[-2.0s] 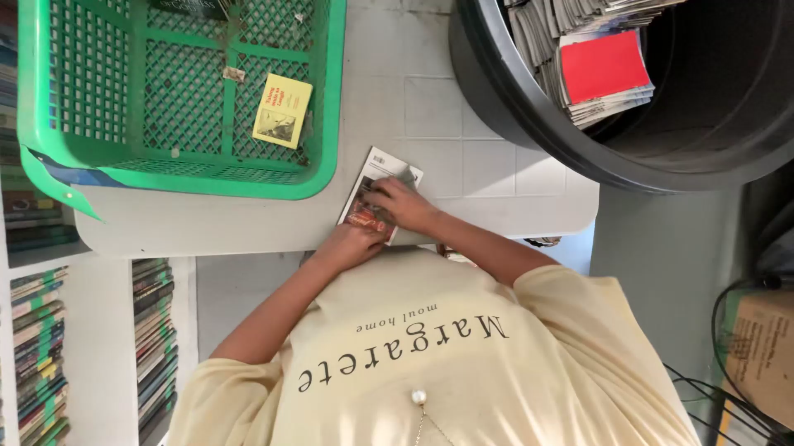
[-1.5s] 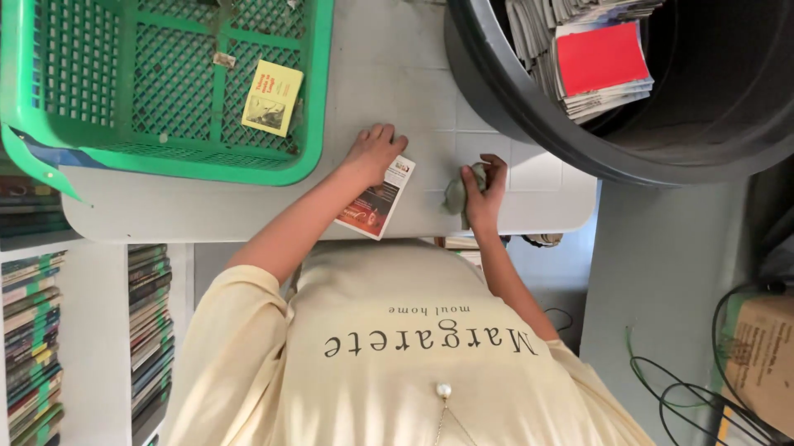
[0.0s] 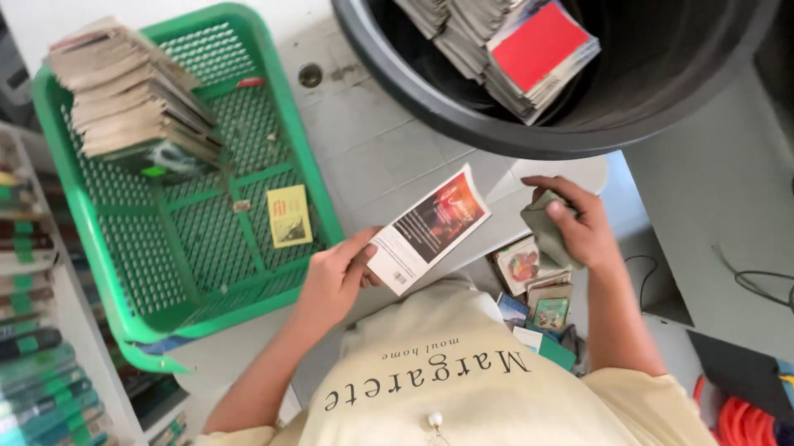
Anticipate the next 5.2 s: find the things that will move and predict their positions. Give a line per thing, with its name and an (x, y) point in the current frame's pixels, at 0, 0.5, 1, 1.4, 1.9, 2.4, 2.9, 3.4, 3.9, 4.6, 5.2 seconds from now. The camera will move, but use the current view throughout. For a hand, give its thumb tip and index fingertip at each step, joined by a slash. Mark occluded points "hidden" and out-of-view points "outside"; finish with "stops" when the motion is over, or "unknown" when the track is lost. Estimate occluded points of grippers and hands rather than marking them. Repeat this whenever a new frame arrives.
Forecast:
grey-green cloth: (547, 228) (635, 47) (596, 48) (592, 56) (471, 96) (265, 136) (259, 141) (272, 124) (259, 138) (193, 160) (385, 196)
dark booklet with white and red back cover: (429, 229) (541, 20) (514, 57) (519, 60) (564, 19) stops
dark booklet with white and red back cover: hidden hidden hidden hidden hidden (157, 186) (157, 186) (157, 186) (157, 186) (169, 194) (288, 212)
left hand: (373, 249)/(385, 229) (507, 19)/(506, 25) (479, 70)/(460, 60) (473, 52)/(470, 61) (416, 81)/(401, 59) (260, 243)/(245, 226) (253, 236)/(242, 225) (253, 240)/(242, 227) (255, 239)/(249, 230) (253, 238)/(247, 228) (256, 230)/(244, 223)
right hand: (545, 205)/(527, 181) (601, 23)/(614, 11) (554, 46)/(561, 38) (560, 43)/(574, 41) (421, 67)/(400, 43) (227, 159)/(164, 131) (213, 168)/(166, 151) (221, 153)/(175, 115) (207, 162)/(161, 137) (194, 164)/(171, 151) (348, 177)/(349, 167)

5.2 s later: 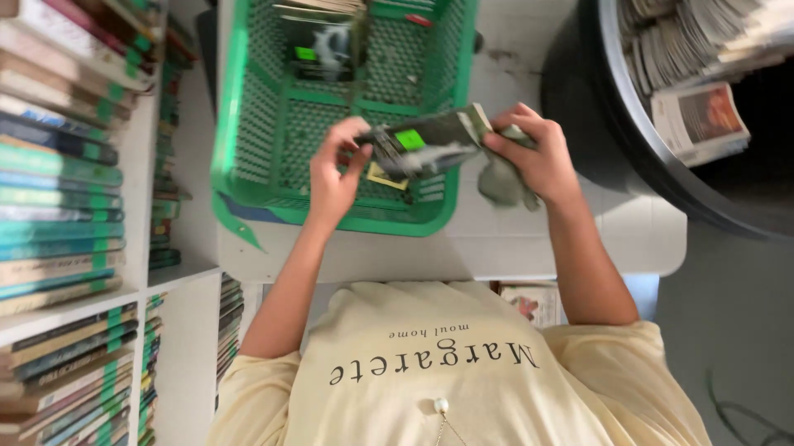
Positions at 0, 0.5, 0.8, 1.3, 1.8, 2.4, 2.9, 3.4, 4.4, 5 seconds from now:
grey-green cloth: (505, 177) (539, 215) (502, 180) (554, 185) (600, 238) (521, 173) (602, 211) (510, 166) (595, 221) (500, 208)
dark booklet with white and red back cover: (428, 142) (509, 220) (506, 227) (524, 224) (524, 234) (514, 220) (540, 217) (508, 229) (506, 233) (509, 216)
left hand: (373, 143)/(365, 132) (472, 229)/(464, 222) (477, 234)/(460, 227) (489, 231)/(507, 199) (517, 201)/(516, 186) (480, 234)/(473, 232) (512, 246)/(512, 242) (486, 264)/(488, 261) (504, 206)/(496, 190) (473, 225)/(468, 218)
right hand: (482, 142)/(486, 134) (524, 201)/(544, 193) (501, 174)/(503, 163) (541, 179)/(552, 178) (607, 216)/(616, 223) (521, 171)/(524, 161) (598, 189)/(611, 189) (505, 166)/(515, 148) (603, 196)/(608, 198) (495, 208)/(496, 194)

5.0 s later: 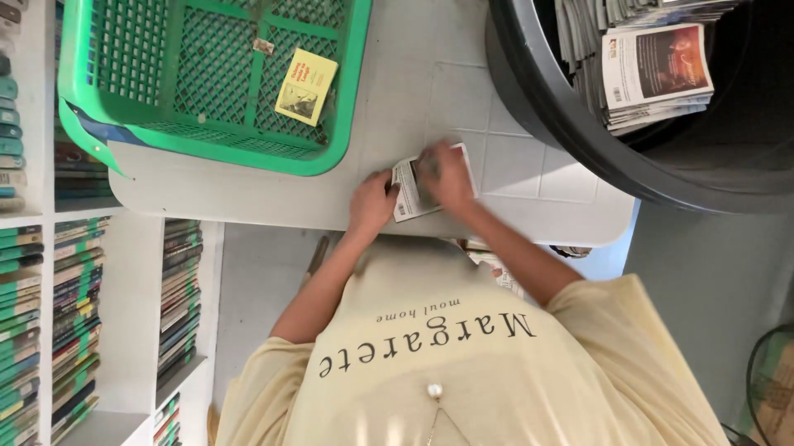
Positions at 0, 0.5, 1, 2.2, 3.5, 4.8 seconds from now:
grey-green cloth: (428, 173) (641, 268) (747, 125) (782, 74) (410, 113) (537, 187)
dark booklet with white and red back cover: (432, 182) (522, 155) (687, 64) (700, 96) stops
dark booklet with white and red back cover: hidden outside outside outside (320, 58) (481, 202)
left hand: (394, 188)/(391, 181) (449, 180)/(453, 176) (634, 61)/(632, 65) (607, 93)/(608, 83) (281, 83)/(274, 59) (434, 208)/(426, 208)
right hand: (423, 173)/(424, 157) (607, 237)/(599, 207) (736, 92)/(750, 81) (765, 35)/(777, 27) (394, 67)/(403, 51) (528, 182)/(545, 177)

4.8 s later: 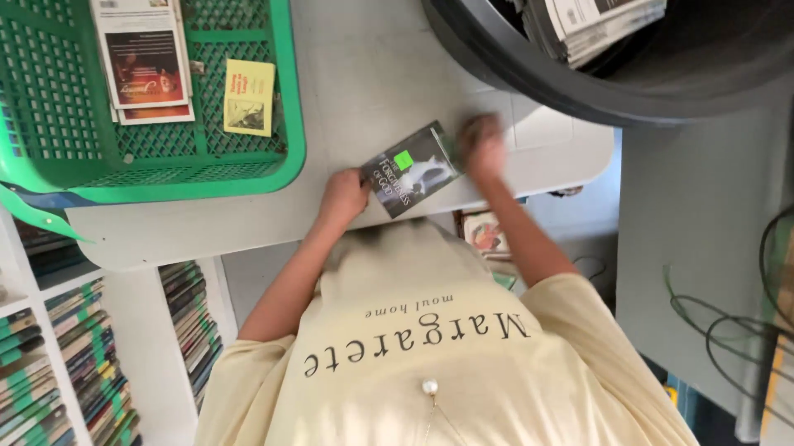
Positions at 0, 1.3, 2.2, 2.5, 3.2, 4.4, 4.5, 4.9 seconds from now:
grey-green cloth: (469, 139) (420, 106) (421, 120) (382, 171) (487, 170) (440, 224) (426, 226) (758, 105)
dark booklet with white and red back cover: (411, 170) (396, 155) (389, 176) (391, 180) (385, 191) (356, 192) (364, 179) outside
left hand: (368, 187)/(362, 189) (362, 173)/(356, 170) (372, 213)/(372, 216) (370, 216)/(369, 219) (401, 163)/(410, 133) (347, 192)/(345, 221) (365, 188)/(359, 217) (641, 9)/outside
right hand: (459, 136)/(474, 126) (413, 113)/(418, 102) (417, 125)/(416, 111) (377, 165)/(376, 152) (487, 143)/(490, 147) (408, 218)/(419, 186) (386, 246)/(405, 196) (734, 34)/(762, 3)

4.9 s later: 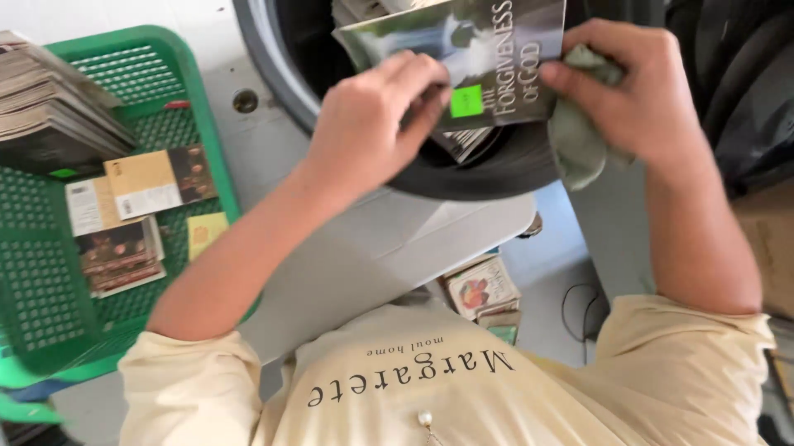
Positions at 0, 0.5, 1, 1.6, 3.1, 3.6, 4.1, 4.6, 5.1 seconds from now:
grey-green cloth: (581, 130) (538, 77) (534, 81) (511, 62) hidden hidden hidden (555, 30) (535, 20)
dark booklet with white and red back cover: (459, 68) (472, 85) (464, 88) (445, 54) (482, 5) (476, 8) (479, 2) (488, 49) (465, 31)
left hand: (441, 104)/(441, 93) (441, 119)/(448, 111) (439, 130)/(451, 118) (231, 145)/(233, 126) (447, 5)/(451, 12) outside outside outside (473, 6)/outside
right hand: (538, 88)/(546, 64) (500, 72)/(504, 61) (495, 68)/(510, 55) (501, 24)/(495, 18) unknown

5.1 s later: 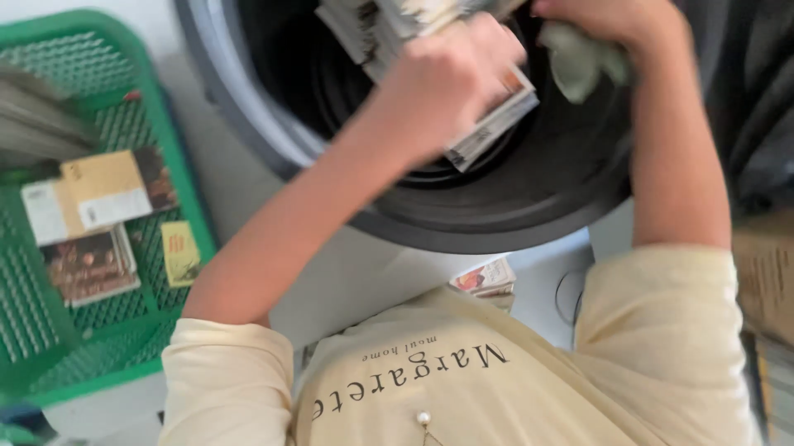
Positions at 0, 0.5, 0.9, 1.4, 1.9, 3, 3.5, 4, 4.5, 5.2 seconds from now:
grey-green cloth: (581, 62) (235, 233) (244, 159) (234, 148) (225, 204) (161, 144) (162, 152) (181, 188) (153, 218) (441, 281)
dark booklet with green sticker: hidden hidden hidden hidden hidden (92, 128) (105, 136) (119, 144) (97, 150) (368, 228)
tan, white and brown booklet: (118, 187) (118, 187) (181, 143) (166, 159) (148, 166) hidden hidden hidden hidden hidden
small pile of brown and tan booklets: (84, 251) (84, 251) (132, 205) (134, 211) (131, 217) hidden hidden hidden hidden hidden
thick stack of worn booklets: (43, 121) (43, 121) (43, 121) (43, 121) (43, 121) (63, 63) (66, 65) (86, 93) stops
left hand: (493, 91)/(495, 71) (209, 217)/(204, 204) (145, 194)/(119, 175) (159, 199)/(121, 176) (158, 201)/(128, 185) (93, 121)/(13, 101) (91, 119)/(51, 107) (156, 180)/(100, 154) (109, 176)/(93, 164) (343, 244)/(334, 223)
right hand: (552, 15)/(565, 25) (195, 212)/(177, 187) (228, 168)/(184, 100) (195, 131)/(210, 129) (182, 187)/(216, 184) (118, 135)/(94, 64) (102, 143)/(118, 99) (126, 176)/(161, 133) (106, 189)/(133, 185) (415, 247)/(428, 241)

